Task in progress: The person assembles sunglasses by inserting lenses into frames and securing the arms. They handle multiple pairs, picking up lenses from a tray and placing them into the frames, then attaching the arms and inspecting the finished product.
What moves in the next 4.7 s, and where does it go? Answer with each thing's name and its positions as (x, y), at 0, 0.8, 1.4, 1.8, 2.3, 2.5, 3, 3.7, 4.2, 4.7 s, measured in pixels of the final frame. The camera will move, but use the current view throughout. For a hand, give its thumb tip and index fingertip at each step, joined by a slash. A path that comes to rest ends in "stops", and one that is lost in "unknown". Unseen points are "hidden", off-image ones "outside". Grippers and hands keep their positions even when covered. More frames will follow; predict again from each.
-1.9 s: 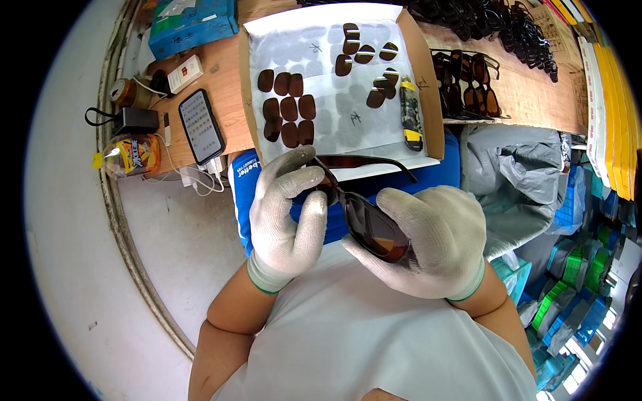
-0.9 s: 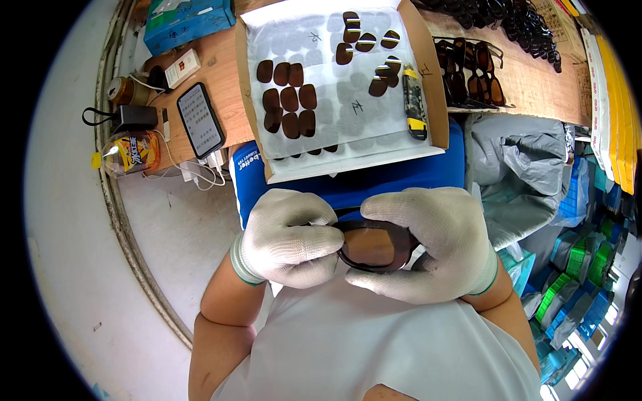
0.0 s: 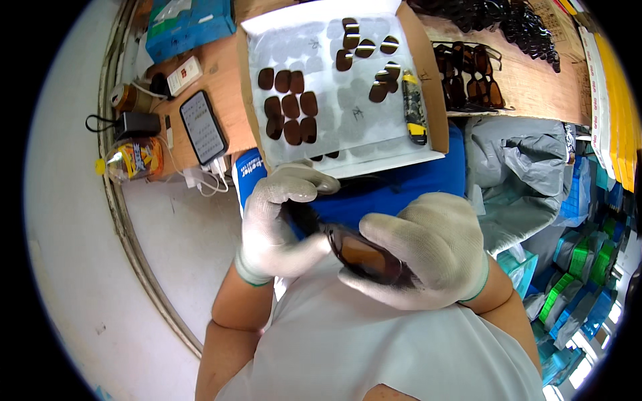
brown sunglasses: (329, 230) (463, 108) (494, 81) stops
brown sunglasses frame: hidden outside outside outside (275, 121) (294, 137) (287, 200) (343, 175) (374, 200) (359, 199)
brown lens: (344, 60) (344, 60) (344, 60) (344, 60) (345, 64) (342, 63) (345, 60) (357, 186) (374, 189) (354, 190)
left hand: (336, 238)/(310, 198) outside outside (228, 17)/(229, 20) (279, 156)/(285, 145) (297, 167)/(291, 149) (303, 221)/(276, 190) (341, 200)/(346, 185) (370, 211)/(362, 203) (340, 214)/(332, 210)
right hand: (358, 268)/(366, 228) (487, 133)/(477, 91) (498, 73)/(497, 78) (379, 75)/(376, 59) (354, 68)/(353, 57) (353, 62)/(350, 53) (352, 60)/(352, 48) (370, 196)/(373, 179) (387, 186)/(379, 195) (370, 201)/(361, 203)

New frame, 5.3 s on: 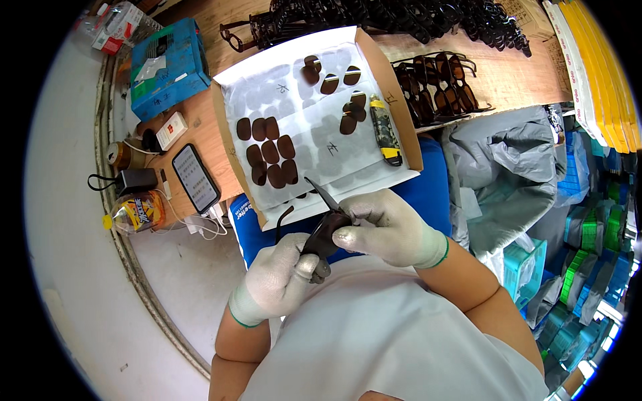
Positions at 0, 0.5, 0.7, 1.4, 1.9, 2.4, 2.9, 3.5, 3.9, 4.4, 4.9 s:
brown sunglasses frame: (321, 244) (317, 238) (317, 239) (324, 250) (320, 240) (313, 242) (322, 221) (396, 152) (391, 149) (342, 199) (338, 231)
brown lens: (325, 235) (320, 227) (320, 229) (326, 239) (326, 229) (320, 231) (329, 209) (404, 178) (395, 178) hidden hidden
brown lens: (259, 129) (259, 129) (259, 129) (259, 129) (259, 129) (259, 129) (259, 129) (249, 131) (247, 135) (315, 207) (326, 226)
left hand: (316, 257)/(318, 249) (312, 249)/(312, 240) (314, 250)/(312, 242) (316, 260)/(321, 257) (318, 252)/(312, 248) (321, 257)/(304, 234) (319, 234)/(314, 214) (256, 132)/(243, 124) (263, 133)/(254, 129) (302, 203)/(298, 193) (313, 236)/(326, 223)
right hand: (337, 236)/(333, 241) (334, 230)/(353, 235) (333, 232)/(345, 236) (337, 246)/(333, 248) (342, 238)/(350, 240) (334, 247)/(328, 236) (334, 230)/(336, 216) (403, 196)/(388, 147) (394, 194)/(374, 171) (356, 228)/(332, 181) (349, 242)/(337, 245)

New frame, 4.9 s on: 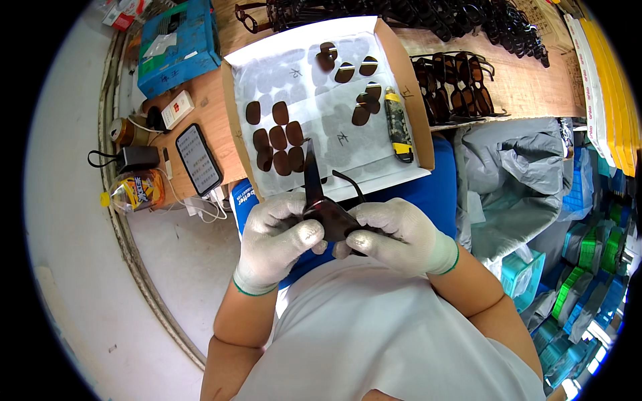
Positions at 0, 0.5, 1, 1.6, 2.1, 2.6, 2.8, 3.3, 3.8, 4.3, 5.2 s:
brown sunglasses frame: (343, 227) (344, 222) (331, 221) (328, 218) (328, 244) (326, 242) (328, 232) (338, 233) (340, 252) (342, 228) (340, 234)
brown lens: (331, 220) (334, 212) (325, 215) (322, 215) (325, 247) (322, 242) (325, 230) (329, 227) (330, 251) (328, 225) (325, 229)
left hand: (317, 230)/(331, 217) (322, 221)/(320, 212) (316, 223)/(316, 218) (313, 220)/(313, 211) (311, 263)/(330, 233) (310, 253)/(313, 241) (314, 235)/(318, 233) (306, 217)/(321, 227) (318, 257)/(335, 254) (327, 240)/(330, 230) (317, 238)/(324, 234)
right hand: (354, 239)/(341, 241) (355, 229)/(347, 238) (350, 232)/(347, 233) (347, 233)/(347, 242) (345, 250)/(352, 244) (341, 252)/(340, 249) (343, 243)/(340, 240) (351, 246)/(336, 242) (352, 264)/(353, 267) (346, 245)/(352, 243) (357, 245)/(345, 243)

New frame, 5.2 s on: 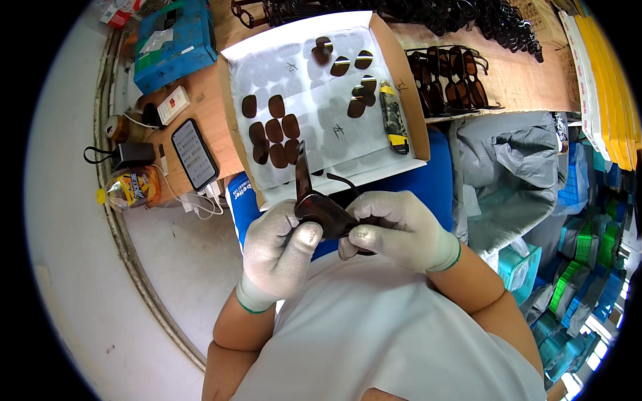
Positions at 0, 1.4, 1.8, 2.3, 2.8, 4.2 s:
brown sunglasses frame: (339, 223) (343, 218) (342, 215) (346, 234) (340, 228) (343, 235)
brown lens: (325, 216) (316, 231) (317, 222) (340, 243) (328, 234) (330, 241)
left hand: (317, 226)/(323, 222) (328, 248)/(325, 216) (336, 242)/(331, 226) (340, 246)/(343, 230) (336, 244)/(336, 225) (341, 247)/(331, 232)
right hand: (356, 233)/(345, 232) (360, 224)/(345, 185) (360, 229)/(344, 192) (367, 220)/(358, 209) (364, 222)/(352, 210) (365, 223)/(353, 211)

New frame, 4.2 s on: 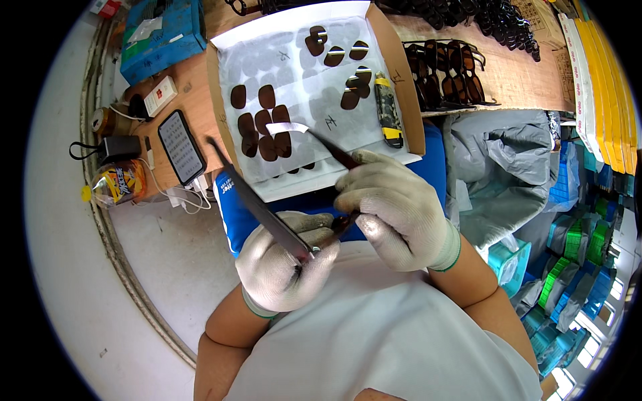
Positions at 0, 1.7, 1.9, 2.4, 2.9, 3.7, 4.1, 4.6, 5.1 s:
brown sunglasses frame: (334, 231) (480, 73) stops
brown sunglasses frame: (236, 6) (300, 86) (309, 169) (298, 204) (327, 230) (322, 230) (297, 224) (311, 233) (308, 240)
brown lens: (358, 87) (352, 87) (361, 87) (340, 201) (334, 206) (340, 209) (321, 202) (333, 214) (337, 217)
left hand: (335, 247)/(324, 230) (291, 145)/(292, 141) (320, 210)/(322, 193) (310, 220)/(317, 205) (322, 232)/(326, 218) (326, 231)/(337, 224) (313, 231)/(312, 215) (325, 237)/(325, 223) (322, 235)/(329, 238)
right hand: (360, 221)/(347, 208) (361, 98)/(361, 87) (367, 89)/(367, 77) (349, 209)/(345, 194) (345, 200)/(341, 208) (359, 203)/(345, 208) (334, 200)/(340, 209) (355, 206)/(328, 199) (354, 219)/(332, 218)

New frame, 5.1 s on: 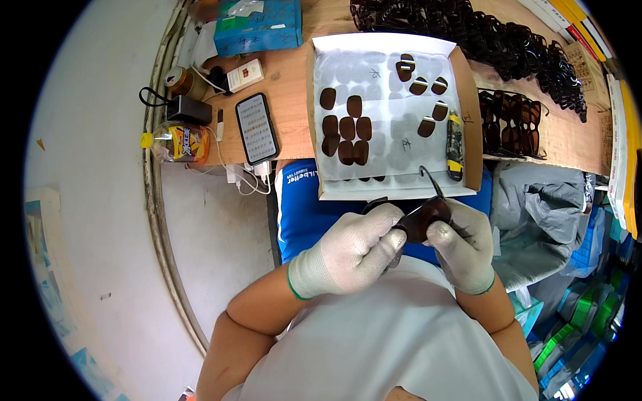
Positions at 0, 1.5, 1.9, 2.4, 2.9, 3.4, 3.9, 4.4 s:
brown sunglasses frame: (411, 229) (405, 198) (426, 217) (477, 167) (438, 188) (421, 211) (419, 214) (429, 223)
brown lens: (422, 221) (413, 191) (438, 213) (473, 195) hidden hidden hidden hidden
brown lens: (354, 106) (354, 106) (354, 106) (340, 103) (416, 186) (411, 204) (408, 209) (420, 220)
left hand: (401, 235)/(402, 240) (404, 215)/(404, 185) (416, 224)/(421, 202) (352, 102)/(340, 95) (419, 184)/(412, 167) (418, 207)/(414, 200) (414, 217)/(413, 205) (418, 229)/(416, 221)
right hand: (433, 225)/(410, 223) (419, 208)/(425, 211) (439, 215)/(444, 196) (474, 212)/(462, 156) (434, 213)/(427, 198) (428, 223)/(412, 224) (426, 224)/(412, 229) (437, 233)/(428, 233)

